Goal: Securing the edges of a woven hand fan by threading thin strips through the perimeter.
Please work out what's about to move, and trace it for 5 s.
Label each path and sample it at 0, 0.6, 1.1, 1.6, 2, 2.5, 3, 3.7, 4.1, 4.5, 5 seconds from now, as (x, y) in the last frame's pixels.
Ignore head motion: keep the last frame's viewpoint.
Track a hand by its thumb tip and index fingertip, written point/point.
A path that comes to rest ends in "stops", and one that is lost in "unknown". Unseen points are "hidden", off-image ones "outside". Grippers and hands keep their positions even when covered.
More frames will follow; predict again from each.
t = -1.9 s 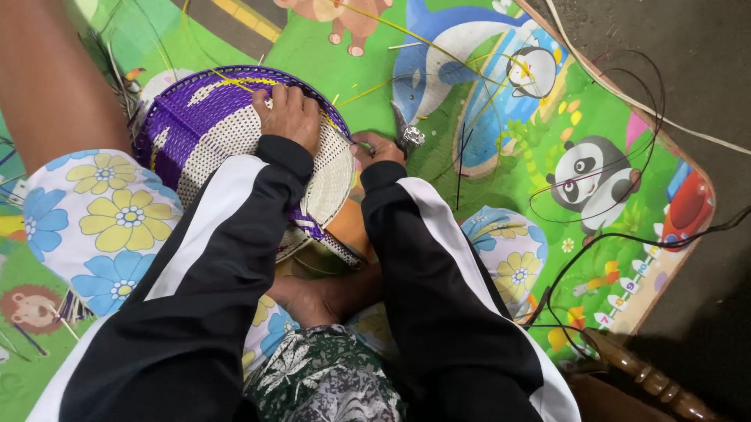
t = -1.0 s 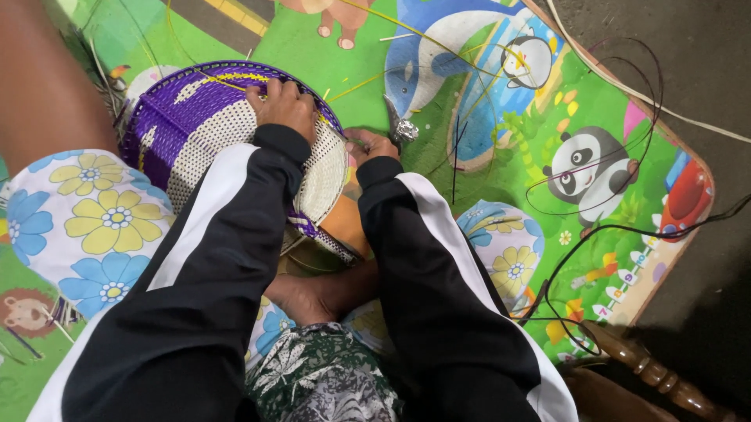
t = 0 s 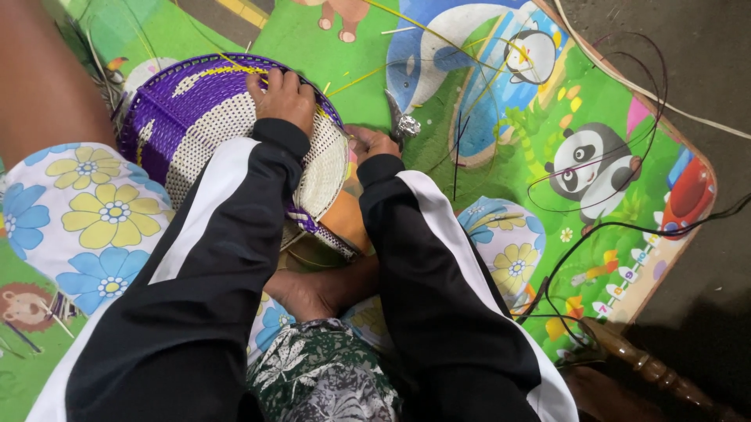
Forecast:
small metal awl: (352, 137) (355, 127) (368, 128) (374, 126) (375, 127) (356, 123) (359, 139) (357, 139) stops
thin yellow weaving strip: (236, 66) (230, 69) (269, 63) (276, 69) (276, 69) stops
left hand: (301, 97)/(301, 95) (305, 102)/(298, 96) (330, 112)/(324, 114) (340, 128)/(350, 128) (342, 134)/(345, 131) (320, 115)/(320, 110) (322, 109)/(317, 107) (321, 111)/(318, 111) (320, 110)/(315, 111) (320, 113)/(318, 111) (323, 107)/(320, 98)
right hand: (355, 145)/(350, 126) (360, 142)/(362, 139) (364, 139)/(364, 138) (367, 137)/(369, 136) (368, 138)/(369, 136) (357, 138)/(359, 142) (354, 142)/(360, 145) (357, 143)/(363, 149) (358, 144)/(363, 155) (356, 148)/(362, 147) (355, 148)/(351, 124)

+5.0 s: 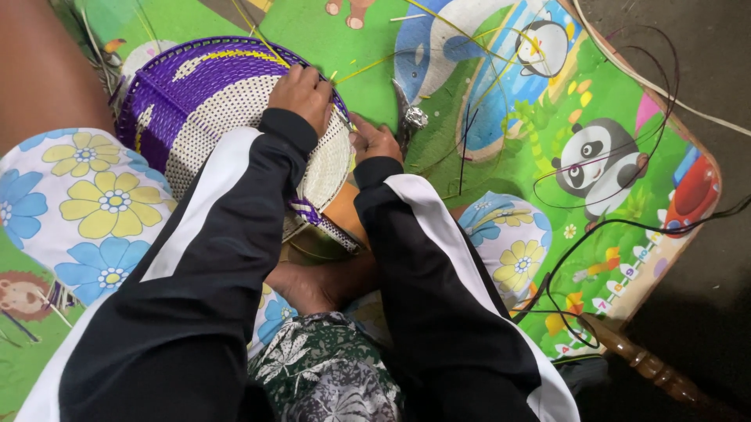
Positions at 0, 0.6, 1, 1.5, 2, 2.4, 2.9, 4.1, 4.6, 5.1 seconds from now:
small metal awl: (353, 129) (351, 128) (352, 129) (353, 130) (374, 123) (370, 127) (366, 123) stops
left hand: (326, 96)/(322, 87) (328, 98)/(326, 90) (327, 98)/(324, 90) (329, 103)/(328, 97) (321, 102)/(321, 99) (317, 98)/(311, 96) (313, 95)/(308, 95) (321, 80)/(311, 69) (316, 79)/(305, 72) (323, 84)/(313, 77)
right hand: (356, 140)/(352, 115) (354, 138)/(351, 116) (356, 141)/(350, 116) (357, 144)/(358, 117) (380, 140)/(378, 131) (376, 144)/(373, 135) (370, 140)/(369, 131) stops

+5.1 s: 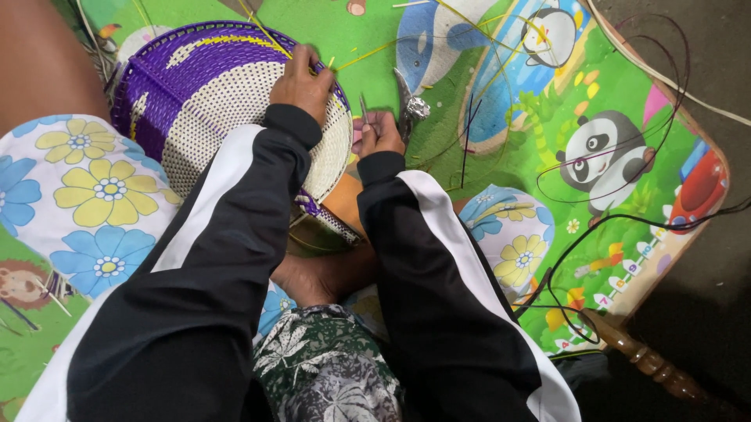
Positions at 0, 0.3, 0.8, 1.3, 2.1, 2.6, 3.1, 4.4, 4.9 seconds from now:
purple and white woven fan: (228, 118) (224, 119) (226, 126) (224, 129) (222, 131) (224, 132) (223, 132) (224, 136) (226, 139)
small metal awl: (364, 113) (371, 113) (365, 102) (385, 131) hidden hidden hidden hidden hidden
thin yellow weaving strip: (273, 41) (268, 40) (297, 58) (322, 85) (315, 73) (403, 145) (370, 132) (318, 70) (381, 150)
left hand: (325, 73)/(315, 66) (317, 91)/(318, 87) (325, 122)/(321, 93) (328, 124)/(338, 100) (331, 126)/(338, 98) (334, 129)/(337, 97) (331, 130)/(337, 97) (319, 117)/(309, 83) (322, 120)/(310, 87)
right hand: (368, 131)/(366, 121) (372, 132)/(373, 122) (347, 109)/(359, 117) (379, 144)/(385, 146) (362, 117)/(367, 109) (476, 196)/(487, 192) (427, 108)/(419, 101) (370, 116)/(377, 110) (414, 178)/(425, 171)

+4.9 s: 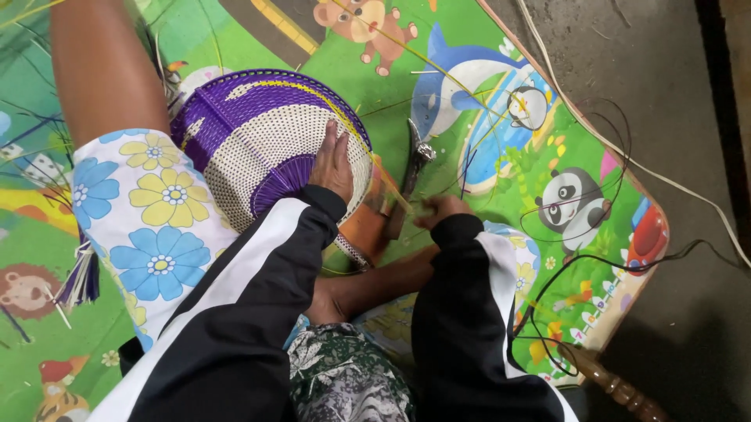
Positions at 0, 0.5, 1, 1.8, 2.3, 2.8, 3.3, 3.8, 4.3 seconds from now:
curved knife with wooden handle: (410, 179) (410, 179) (410, 179) (410, 179) (410, 179) (410, 179) (455, 157) (601, 159) (525, 158)
thin yellow weaving strip: (391, 188) (359, 131) (365, 136) (366, 134) (368, 136) (369, 137) (391, 183) stops
crumpled piece of silver foil: (426, 151) (426, 151) (426, 151) (426, 151) (426, 151) (426, 151) (426, 151) (424, 144) (422, 135)
left hand: (345, 158)/(343, 129) (329, 138)/(319, 89) (333, 137)/(339, 114) (340, 139)/(344, 114) (340, 141)/(348, 124) (340, 142)/(348, 124) (337, 144)/(334, 125) (399, 120)/(403, 104) (373, 113)/(378, 106)
right hand: (416, 214)/(425, 210) (376, 164)/(378, 158) (371, 163)/(378, 157) (371, 156)/(374, 149) (372, 159)/(375, 151) (377, 157)/(381, 151) (404, 180)/(418, 180) (447, 124)/(459, 126) (421, 146)/(423, 144)

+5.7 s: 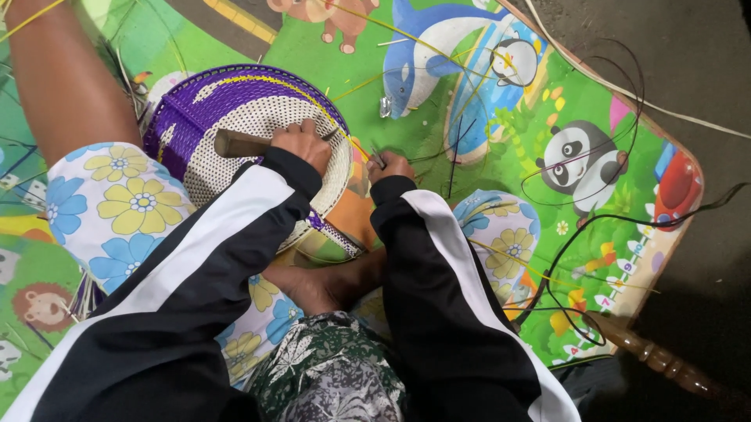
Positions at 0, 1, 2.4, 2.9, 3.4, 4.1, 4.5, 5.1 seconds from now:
curved knife with wooden handle: (272, 144) (274, 146) (384, 133) stops
thin yellow weaving strip: (358, 148) (355, 145) (351, 129) (313, 114) (216, 79) (126, 6) outside (274, 99)
left hand: (312, 142)/(306, 143) (313, 147)/(309, 150) (323, 110)/(319, 106) (251, 103)/(258, 95) outside/(63, 5) (232, 60)/(207, 46) outside (64, 11)/outside
right hand: (368, 164)/(375, 161) (369, 158)/(375, 155) (377, 150)/(380, 148) (343, 150)/(350, 150) (378, 163)/(382, 160) (385, 148)/(384, 148) (369, 162)/(369, 164) (353, 149)/(356, 149)

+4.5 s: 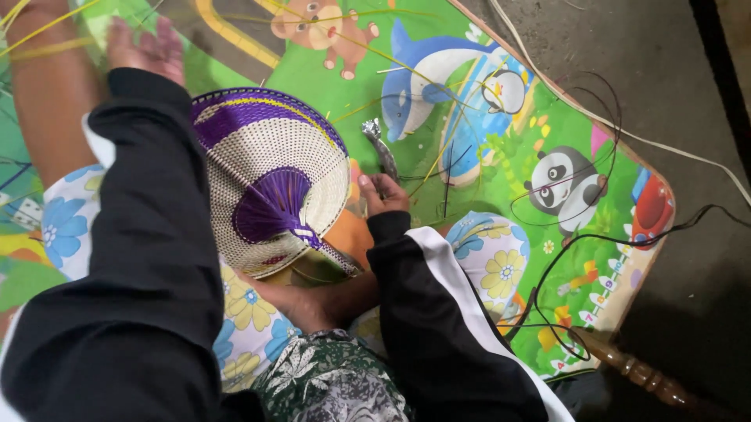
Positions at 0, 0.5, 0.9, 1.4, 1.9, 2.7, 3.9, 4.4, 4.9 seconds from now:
small metal awl: hidden (375, 178) (383, 171) (344, 176) (349, 189) (361, 168) (358, 171) (353, 165) (351, 160)
thin yellow weaving strip: (153, 12) (275, 120) (361, 165) (335, 171) (310, 150) (294, 110) stops
left hand: (116, 21)/(129, 18) (76, 34)/(71, 14) (202, 92)/(210, 82) (330, 173)/(326, 168) (328, 188)/(323, 186) (319, 149)/(315, 151) (317, 150)/(314, 153) (318, 152)/(315, 155) (316, 145)/(314, 148)
right hand: (363, 180)/(363, 181) (349, 168)/(352, 168) (368, 164)/(367, 169) (334, 181)/(333, 183) (329, 188)/(331, 194) (351, 169)/(356, 166) (349, 172)/(352, 165) (348, 168)/(353, 162) (343, 167)/(348, 152)

